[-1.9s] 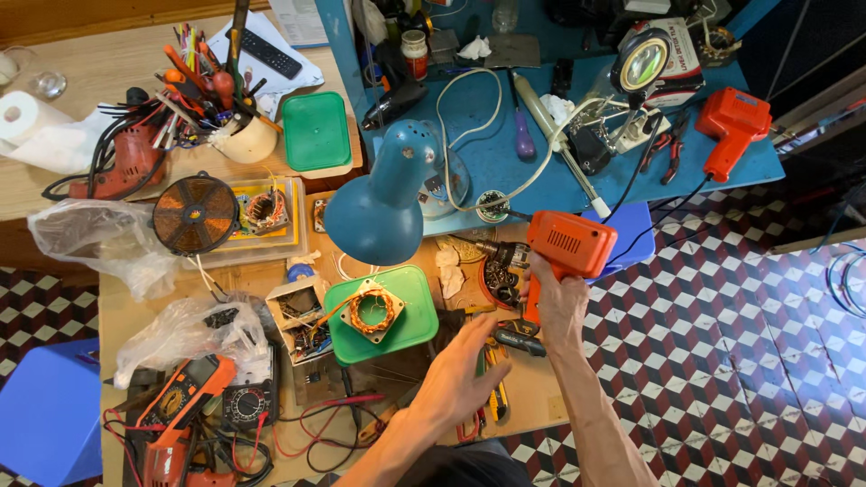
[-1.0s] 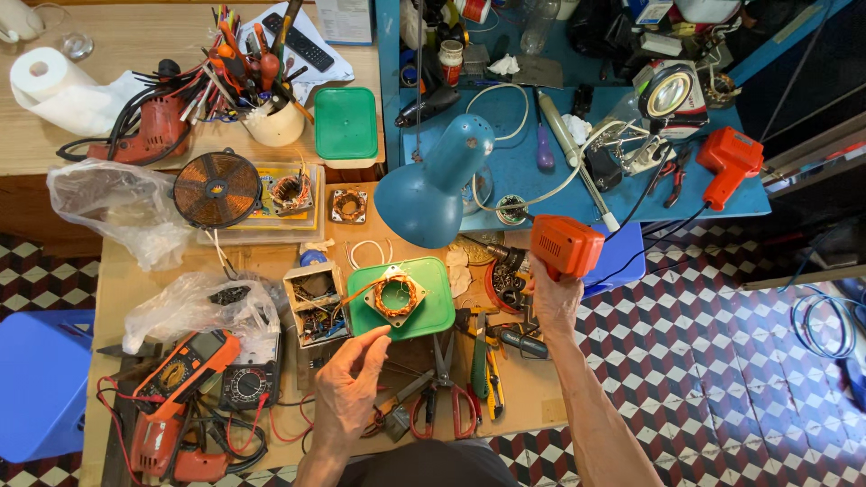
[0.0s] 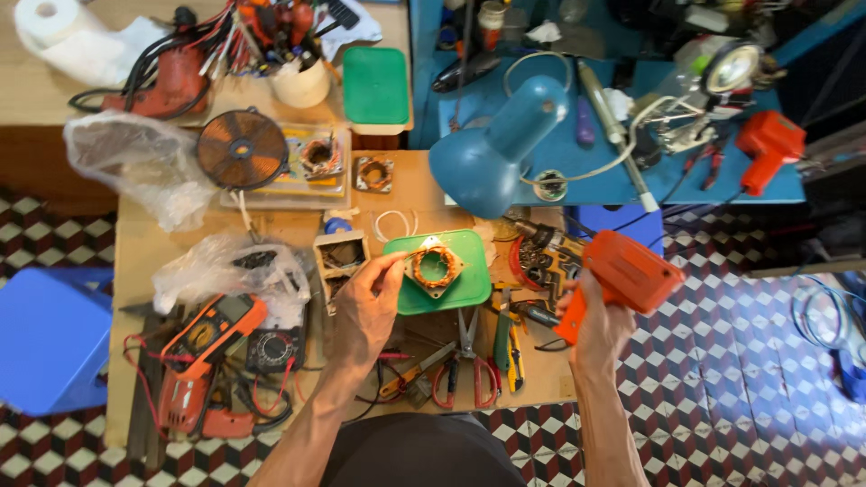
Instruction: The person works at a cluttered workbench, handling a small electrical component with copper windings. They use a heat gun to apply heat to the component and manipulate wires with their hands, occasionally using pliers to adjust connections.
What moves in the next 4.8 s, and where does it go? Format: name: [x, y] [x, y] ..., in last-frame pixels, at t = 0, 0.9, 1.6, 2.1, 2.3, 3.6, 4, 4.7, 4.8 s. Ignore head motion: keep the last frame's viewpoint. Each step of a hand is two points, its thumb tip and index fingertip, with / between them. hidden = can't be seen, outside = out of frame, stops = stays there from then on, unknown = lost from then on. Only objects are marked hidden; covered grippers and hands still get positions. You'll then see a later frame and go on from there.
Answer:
orange soldering gun: [622, 273] [538, 312] [538, 309] [536, 307] [533, 304] stops
motor stator with copper windings and lead wire: [433, 266] [435, 283] [439, 283] stops
left hand: [398, 269]/[400, 258] [438, 261]/[432, 255] stops
right hand: [586, 276]/[585, 273] [498, 325]/[503, 317] [499, 323]/[504, 314] [496, 321]/[501, 314] [493, 318]/[499, 311] stops

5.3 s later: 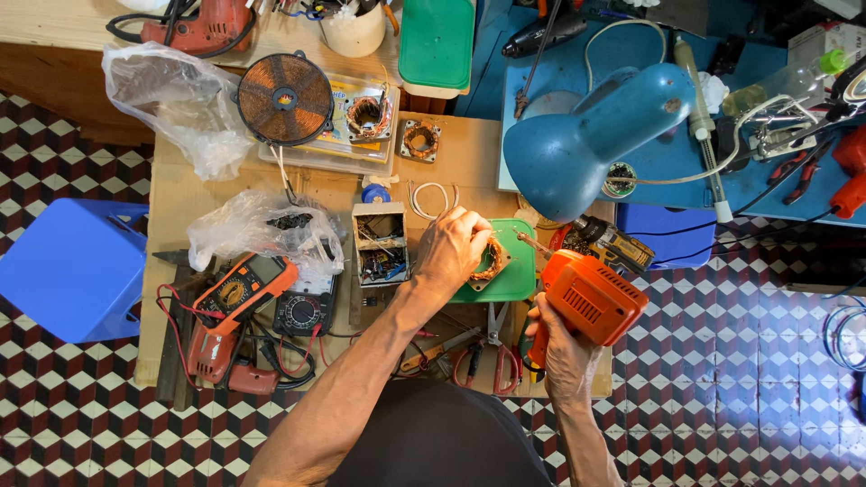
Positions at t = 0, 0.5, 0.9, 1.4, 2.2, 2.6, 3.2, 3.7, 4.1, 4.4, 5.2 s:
orange soldering gun: [589, 298] [690, 291] [701, 226] [668, 178] stops
left hand: [486, 232]/[481, 234] [483, 230]/[480, 227] [487, 231]/[488, 220] [480, 238]/[480, 222] [478, 236]/[475, 217] [476, 235]/[475, 218] [486, 248]/[480, 242] [486, 251]/[480, 249] [481, 254]/[479, 250] [485, 254]/[481, 248] [484, 244]/[477, 246]
right hand: [544, 306]/[551, 295] [651, 278]/[639, 275] [672, 209]/[658, 217] [660, 215]/[671, 223] [512, 248]/[524, 215] [518, 246]/[528, 223] [547, 258]/[542, 250] [519, 246]/[515, 237] [510, 260]/[511, 251] [491, 270]/[504, 255] [492, 256]/[501, 248]

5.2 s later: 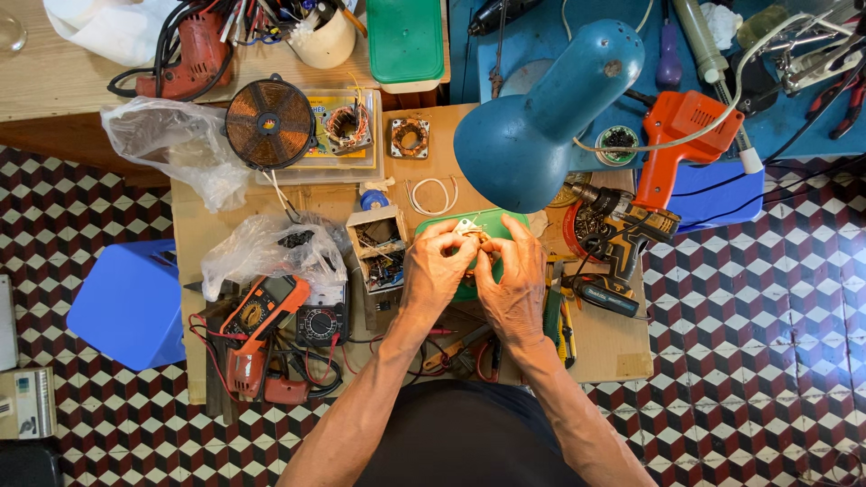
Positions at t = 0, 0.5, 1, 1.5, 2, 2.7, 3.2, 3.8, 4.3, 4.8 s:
left hand: [475, 243]/[471, 244] [477, 242]/[471, 241] [475, 241]/[470, 234] [479, 242]/[475, 235] [475, 241]/[471, 239] [461, 233]/[457, 224] [474, 239]/[465, 231] stops
right hand: [483, 255]/[489, 246] [480, 253]/[486, 243] [478, 250]/[487, 240] [481, 251]/[488, 240] [485, 252]/[491, 243] [495, 228]/[490, 226] [487, 219]/[487, 221] [476, 216]/[477, 221] stops

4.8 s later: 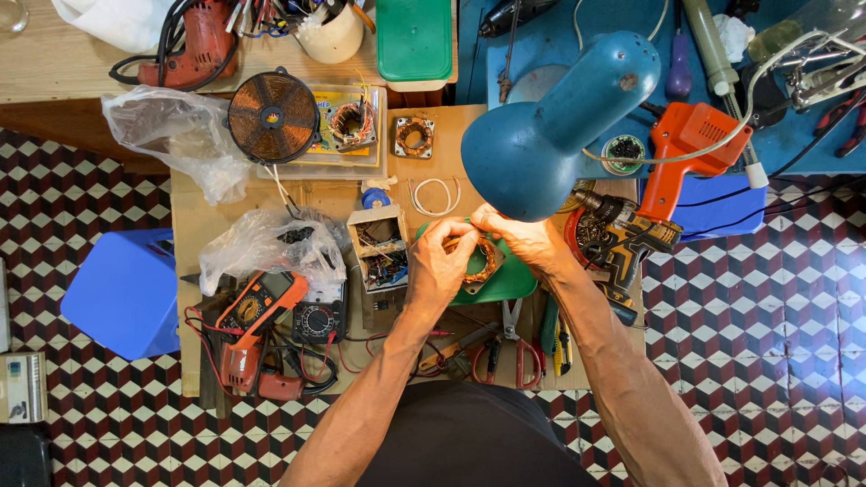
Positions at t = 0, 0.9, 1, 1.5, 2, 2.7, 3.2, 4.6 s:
left hand: [474, 234]/[469, 232] [468, 234]/[462, 232] [468, 233]/[463, 231] [465, 233]/[462, 235] [467, 236]/[463, 235] [455, 228]/[463, 222] [458, 228]/[465, 224] [485, 236]/[474, 227]
right hand: [478, 216]/[478, 223] [532, 245]/[514, 243] [525, 248]/[510, 245] [514, 257]/[505, 262] [514, 251]/[506, 258] [517, 255]/[509, 258] [518, 249]/[516, 244] [502, 238]/[496, 227]

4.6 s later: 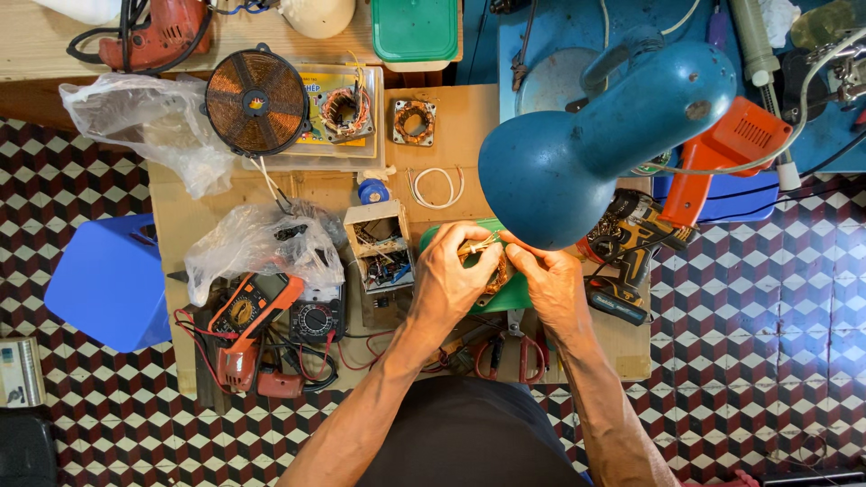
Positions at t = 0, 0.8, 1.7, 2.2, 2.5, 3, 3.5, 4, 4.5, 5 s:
left hand: [494, 249]/[482, 238] [479, 239]/[474, 232] [525, 297]/[515, 282] [510, 284]/[522, 281] [516, 285]/[524, 286] [485, 288]/[488, 293] [472, 286]/[482, 283] [477, 277]/[479, 271] [518, 271]/[510, 251] [519, 259]/[512, 253]
right hand: [511, 248]/[504, 235] [534, 250]/[518, 239] [541, 259]/[529, 263] [533, 273]/[523, 271] [528, 285]/[524, 275] [537, 267]/[529, 265] [530, 247]/[521, 252] stops

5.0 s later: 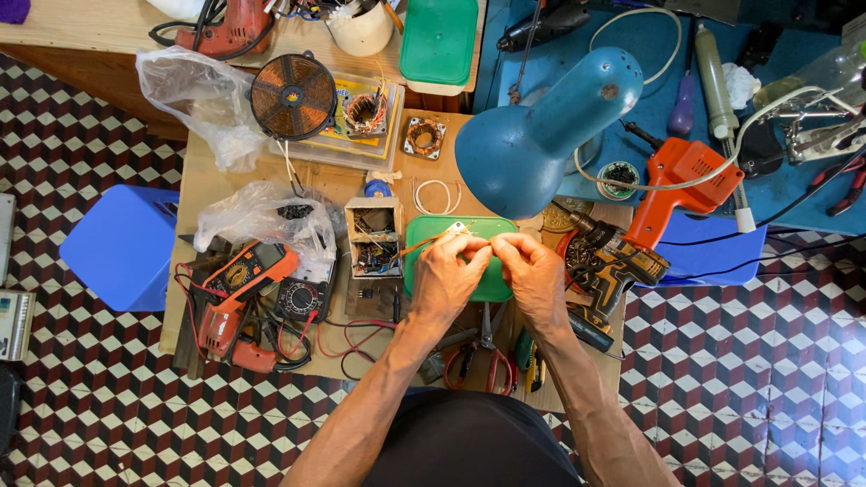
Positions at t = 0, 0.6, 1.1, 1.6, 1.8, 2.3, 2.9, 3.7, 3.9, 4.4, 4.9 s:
left hand: [487, 249]/[483, 245] [482, 245]/[480, 243] [482, 241]/[480, 242] [475, 240]/[475, 241] [475, 241]/[473, 242] [475, 243]/[471, 238] [477, 242]/[471, 240] [479, 246]/[470, 238] [476, 242]/[468, 237] [477, 243]/[468, 241] [476, 246]/[472, 231]
right hand: [500, 243]/[493, 244] [494, 244]/[495, 237] [497, 240]/[489, 231] [486, 245]/[480, 242] stops

